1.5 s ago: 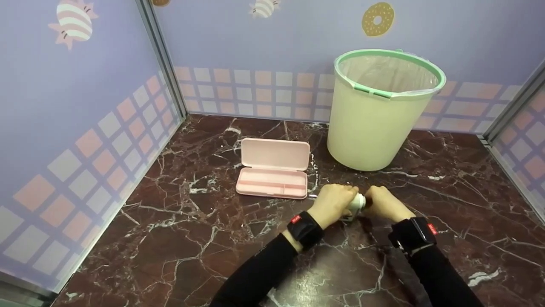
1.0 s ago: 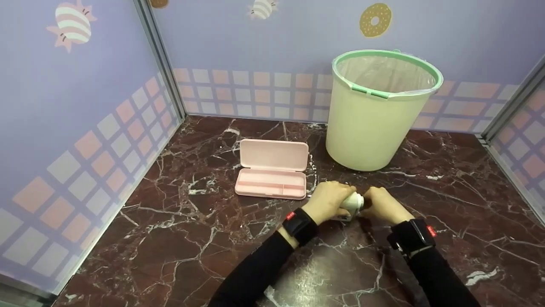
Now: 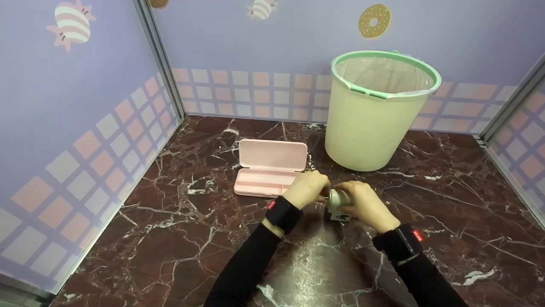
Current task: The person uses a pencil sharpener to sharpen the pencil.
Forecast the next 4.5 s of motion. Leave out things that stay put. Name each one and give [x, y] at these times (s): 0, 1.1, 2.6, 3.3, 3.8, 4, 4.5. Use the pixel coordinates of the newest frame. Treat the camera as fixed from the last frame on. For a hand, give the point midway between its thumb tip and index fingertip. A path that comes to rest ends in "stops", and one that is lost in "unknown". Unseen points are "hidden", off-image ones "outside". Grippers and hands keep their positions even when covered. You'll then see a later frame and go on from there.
short dark pencil: hidden hidden [312, 195] [282, 187] [282, 184] [277, 178] [272, 170]
left hand: [322, 195] [318, 194] [300, 185] [273, 187] [273, 185] [271, 178] [263, 165]

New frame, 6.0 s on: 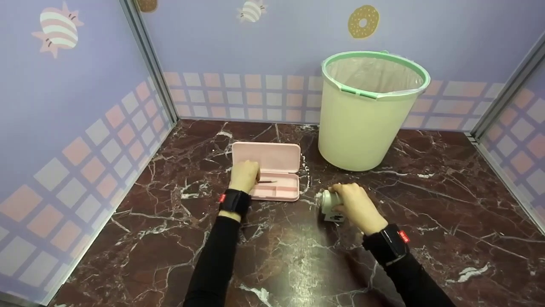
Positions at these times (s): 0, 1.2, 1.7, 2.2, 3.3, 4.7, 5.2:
white pencil sharpener: [331, 206] [332, 204] [332, 203] [333, 202] [336, 195] [337, 197] [339, 191]
left hand: [254, 177] [323, 200] [324, 201] [327, 199] [326, 197] [321, 192] [330, 190]
right hand: [329, 198] [330, 198] [329, 198] [330, 196] [341, 181] [335, 193] [337, 185]

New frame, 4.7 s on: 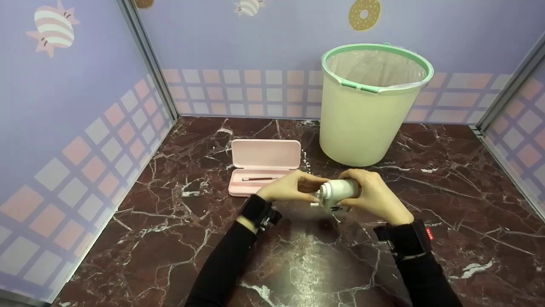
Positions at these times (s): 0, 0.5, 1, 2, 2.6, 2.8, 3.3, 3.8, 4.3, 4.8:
white pencil sharpener: [338, 194] [340, 187] [335, 182] [321, 168] [318, 166] [318, 165] [319, 167] stops
clear shavings drawer: hidden hidden hidden [347, 179] [349, 178] [353, 173] [378, 125] [399, 71] [390, 75] [387, 77]
left hand: [322, 188] [331, 187] [330, 182] [318, 171] [315, 167] [315, 167] [317, 169] stops
right hand: [336, 190] [337, 182] [338, 175] [351, 177] [353, 176] [358, 171] [385, 125] [404, 68] [387, 69] [386, 74]

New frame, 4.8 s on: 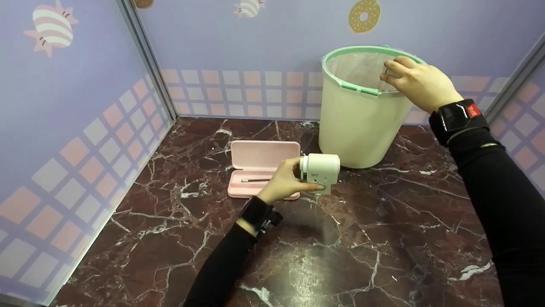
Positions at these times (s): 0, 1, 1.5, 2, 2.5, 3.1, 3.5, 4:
white pencil sharpener: [322, 171] [321, 170] [320, 169] [312, 161] [317, 167] [328, 175] [328, 175] [334, 179]
clear shavings drawer: [387, 79] [392, 66] [372, 119] [344, 169] [338, 176] hidden hidden hidden
left hand: [318, 175] [318, 174] [317, 171] [310, 163] [312, 169] [323, 177] stops
right hand: [386, 76] [398, 67] [380, 118] [351, 167] [341, 174] [332, 181] stops

